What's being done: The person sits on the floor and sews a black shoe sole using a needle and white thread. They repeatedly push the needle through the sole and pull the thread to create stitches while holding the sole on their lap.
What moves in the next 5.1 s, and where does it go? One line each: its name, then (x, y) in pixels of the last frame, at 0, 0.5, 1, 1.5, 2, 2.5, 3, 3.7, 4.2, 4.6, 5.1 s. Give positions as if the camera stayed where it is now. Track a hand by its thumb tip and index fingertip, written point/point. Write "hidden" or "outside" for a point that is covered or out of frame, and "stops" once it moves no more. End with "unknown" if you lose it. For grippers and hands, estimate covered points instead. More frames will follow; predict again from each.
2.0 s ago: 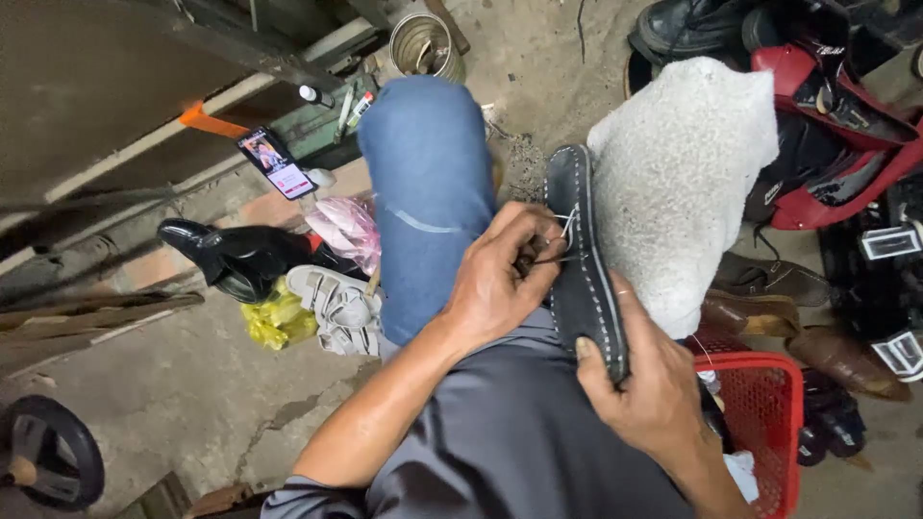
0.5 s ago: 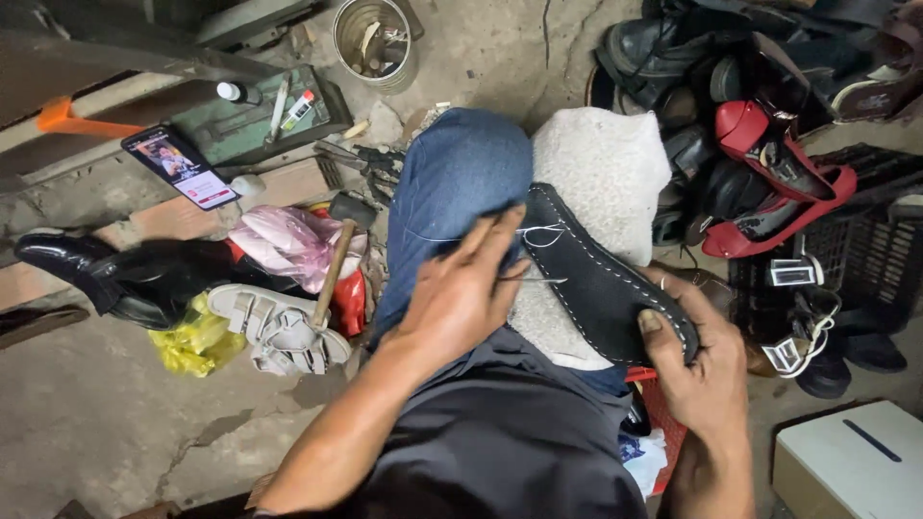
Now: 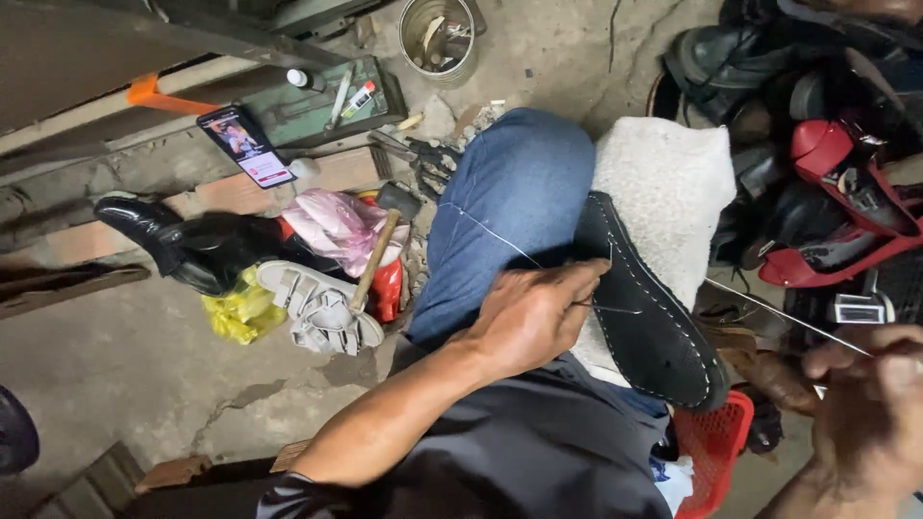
black shoe sole: (645, 306) (647, 305) (649, 300) (678, 300) (689, 298) (688, 299) (679, 307) (620, 306) (611, 310) (608, 308) (611, 301)
hooked sewing needle (awl): (598, 307) (600, 305) (604, 299) (561, 226) (631, 270) (629, 270) (628, 269) (574, 257) (583, 251) (582, 248) (581, 242)
white thread: (606, 264) (515, 243) (514, 243) (583, 220) (574, 220) (574, 220) (574, 220) (574, 220) (574, 220) (628, 279) (619, 251)
left hand: (576, 301)/(603, 265) (578, 300)/(604, 263) (588, 298)/(610, 259) (552, 271)/(564, 229) (609, 300)/(633, 282) (605, 296)/(632, 281) (588, 299)/(625, 282) (564, 276)/(596, 257) (580, 259)/(578, 248) (584, 253)/(571, 259) (581, 246)/(573, 250)
right hand: (897, 364)/(879, 338) (680, 422)/(674, 321) (634, 395)/(646, 351) (701, 346)/(710, 321) (704, 336)/(723, 317) (701, 336)/(716, 327) (670, 342)/(689, 332) (591, 360)/(607, 320) (705, 291)/(758, 248) (660, 329)/(646, 323) (626, 275)/(619, 240)

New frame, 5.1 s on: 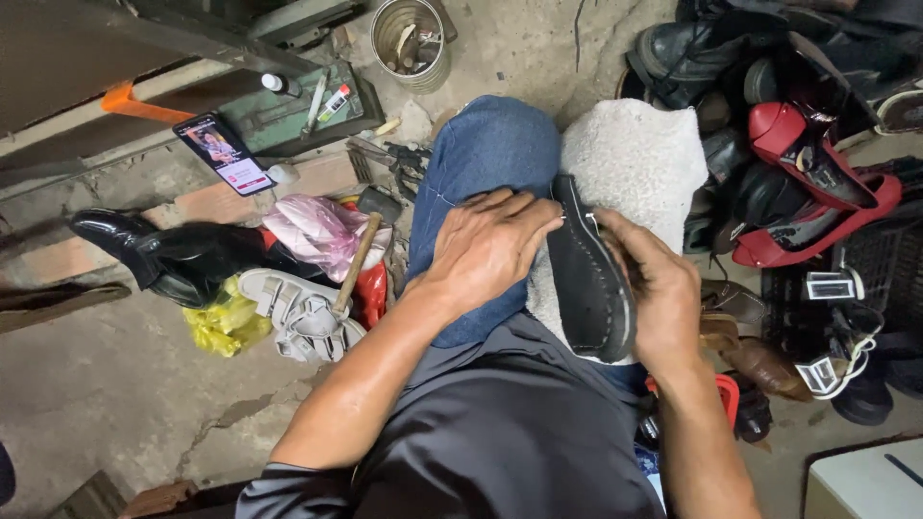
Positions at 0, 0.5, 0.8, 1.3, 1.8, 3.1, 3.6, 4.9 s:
black shoe sole: (588, 271) (596, 271) (595, 274) (581, 274) (581, 274) (638, 271) (590, 264) (582, 260)
hooked sewing needle (awl): (557, 218) (559, 218) (532, 224) (452, 230) (471, 235) (584, 226) (454, 235) (543, 259)
white thread: (591, 221) (604, 225) (594, 221) (517, 211) (528, 208) (586, 206) (516, 212) (552, 222)
left hand: (556, 220)/(549, 227) (562, 217)/(548, 225) (558, 242)/(517, 227) (493, 250)/(447, 235) (500, 235)/(491, 237) (569, 212)/(577, 193) (471, 252)/(472, 266) (526, 260)/(540, 237)
right hand: (601, 248)/(592, 215) (591, 275)/(632, 185) (608, 238)/(640, 174) (613, 267)/(601, 257) (634, 347)/(635, 314) (651, 316)/(652, 305) (565, 357)/(602, 312) (783, 297)/(734, 349)

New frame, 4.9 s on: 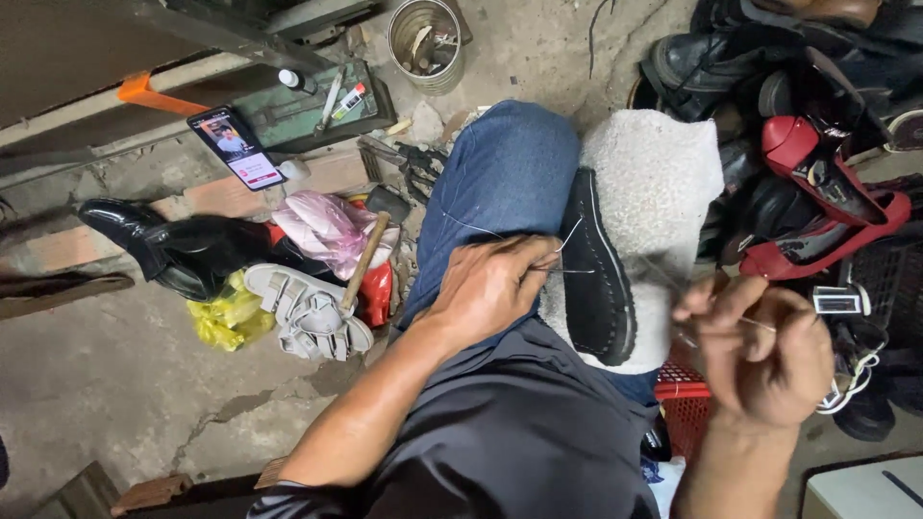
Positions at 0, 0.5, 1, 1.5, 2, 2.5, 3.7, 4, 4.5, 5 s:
black shoe sole: (596, 271) (610, 273) (629, 271) (661, 264) (657, 267) (635, 275) (587, 268) (581, 266) (584, 264) (593, 270)
hooked sewing needle (awl): (557, 270) (580, 286) (592, 284) (608, 233) (616, 239) (583, 242) (563, 224) (562, 222) (566, 220) (569, 227)
white thread: (571, 234) (494, 238) (493, 234) (554, 203) (549, 208) (549, 208) (549, 208) (608, 227) (617, 224) (615, 232)
left hand: (539, 269)/(554, 247) (557, 281)/(578, 242) (570, 281)/(595, 241) (589, 271)/(611, 241) (591, 271)/(622, 250) (546, 270)/(588, 246) (561, 229)/(551, 227) (564, 222)/(548, 235) (572, 219)/(546, 239) (579, 243)/(562, 225)
right hand: (806, 318)/(752, 368) (639, 376)/(644, 285) (621, 340)/(628, 314) (683, 303)/(695, 295) (680, 306)/(688, 306) (618, 316)/(652, 273) (650, 263)/(680, 215) (621, 244)/(623, 238) (637, 280)/(617, 281) (614, 268)/(610, 217)

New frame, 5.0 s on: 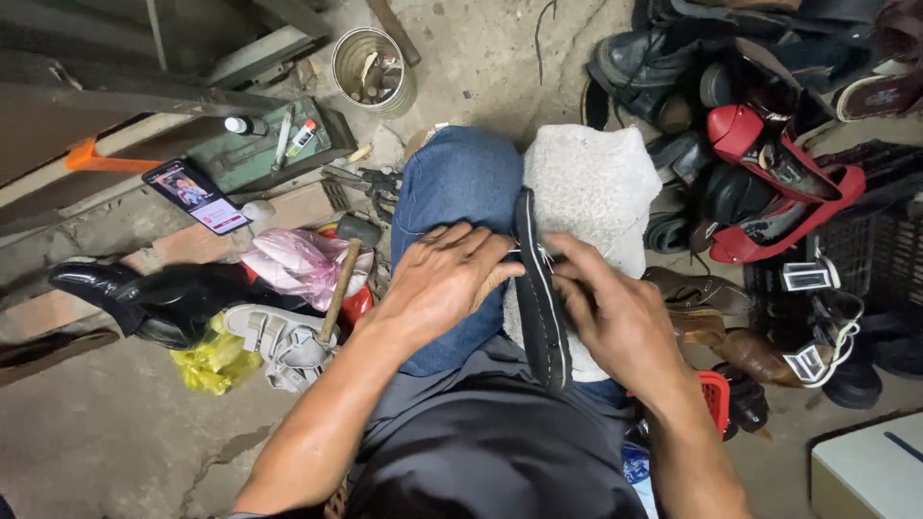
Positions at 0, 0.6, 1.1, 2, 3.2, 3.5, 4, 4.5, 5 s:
black shoe sole: (541, 291) (528, 293) (546, 292) (571, 283) (502, 267) (504, 258) (554, 270) (542, 274) (531, 282)
hooked sewing needle (awl): (512, 252) (443, 274) (478, 265) (510, 262) (441, 275) (460, 281) (501, 289) (517, 298) (496, 292)
white thread: (547, 258) (473, 248) (490, 250) (513, 238) (465, 266) (468, 258) (518, 255) (514, 266) (512, 255)
left hand: (522, 268)/(507, 251) (461, 280)/(447, 286) (475, 260)/(473, 220) (489, 252)/(494, 219) (442, 278)/(440, 234) (470, 272)/(475, 218) (501, 285)/(499, 215) (501, 303)/(521, 263) (488, 299)/(509, 262)
right hand: (563, 285)/(550, 238) (605, 340)/(595, 334) (535, 362)/(563, 276) (594, 331)/(599, 335) (471, 378)/(520, 272) (512, 343)/(531, 265) (583, 337)/(600, 272) (567, 333)/(581, 272) (621, 313)/(596, 284)

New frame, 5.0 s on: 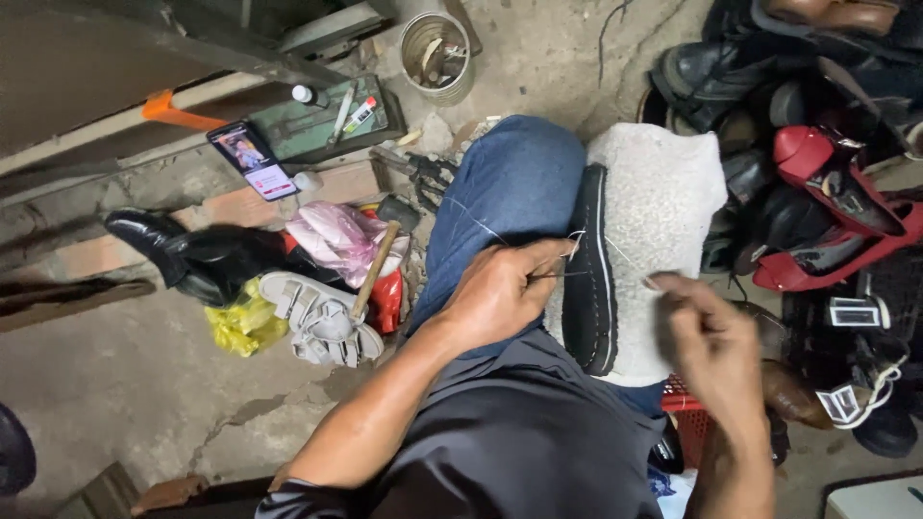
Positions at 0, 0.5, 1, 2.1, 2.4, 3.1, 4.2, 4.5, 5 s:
black shoe sole: (588, 271) (591, 268) (599, 268) (657, 280) (653, 279) (657, 278) (609, 278) (601, 275) (594, 277)
hooked sewing needle (awl): (552, 275) (551, 271) (559, 270) (560, 233) (617, 250) (629, 254) (565, 242) (569, 233) (568, 236)
white thread: (577, 239) (582, 229) (610, 245) (571, 232) (563, 231) stops
left hand: (543, 281)/(570, 248) (552, 269)/(576, 245) (548, 275)/(578, 243) (553, 257)/(566, 218) (593, 286)/(621, 253) (593, 277)/(633, 259) (540, 259)/(580, 241) (540, 247)/(564, 225) (557, 242)/(556, 232)
right hand: (676, 315)/(652, 283) (617, 260)/(616, 253) (711, 333)/(667, 296) (683, 323)/(684, 317) (689, 325)/(683, 321) (682, 326)/(675, 327) (596, 336)/(621, 274) (745, 289)/(763, 306) (628, 298)/(627, 284)

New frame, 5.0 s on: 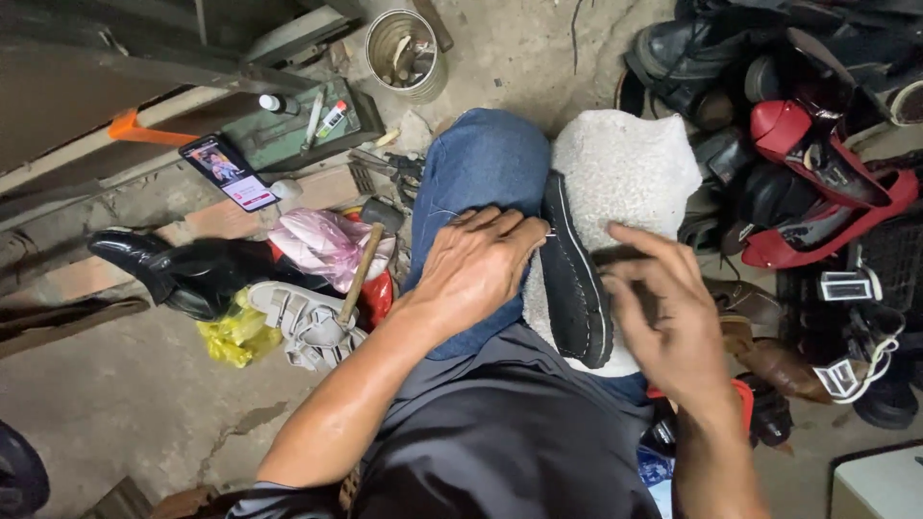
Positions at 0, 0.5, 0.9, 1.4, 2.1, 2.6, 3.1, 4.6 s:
hooked sewing needle (awl): (545, 234) (549, 234) (546, 238) (549, 235) (537, 241) (491, 247) (533, 259) (349, 222)
white thread: (453, 215) (621, 290) (590, 245) (586, 234) (590, 244) (516, 244) (504, 225) (468, 221)
left hand: (534, 241)/(534, 231) (537, 241)/(535, 235) (539, 240)/(535, 250) (542, 237)/(539, 246) (555, 263)/(531, 246) (508, 264)/(475, 263) (540, 263)/(551, 240) (365, 231)/(347, 209)
right hand: (610, 293)/(608, 279) (644, 319)/(637, 301) (608, 264)/(597, 253) (601, 257)/(588, 239) (617, 268)/(616, 211) (637, 312)/(616, 306) (545, 356)/(608, 250) (816, 357)/(800, 404)

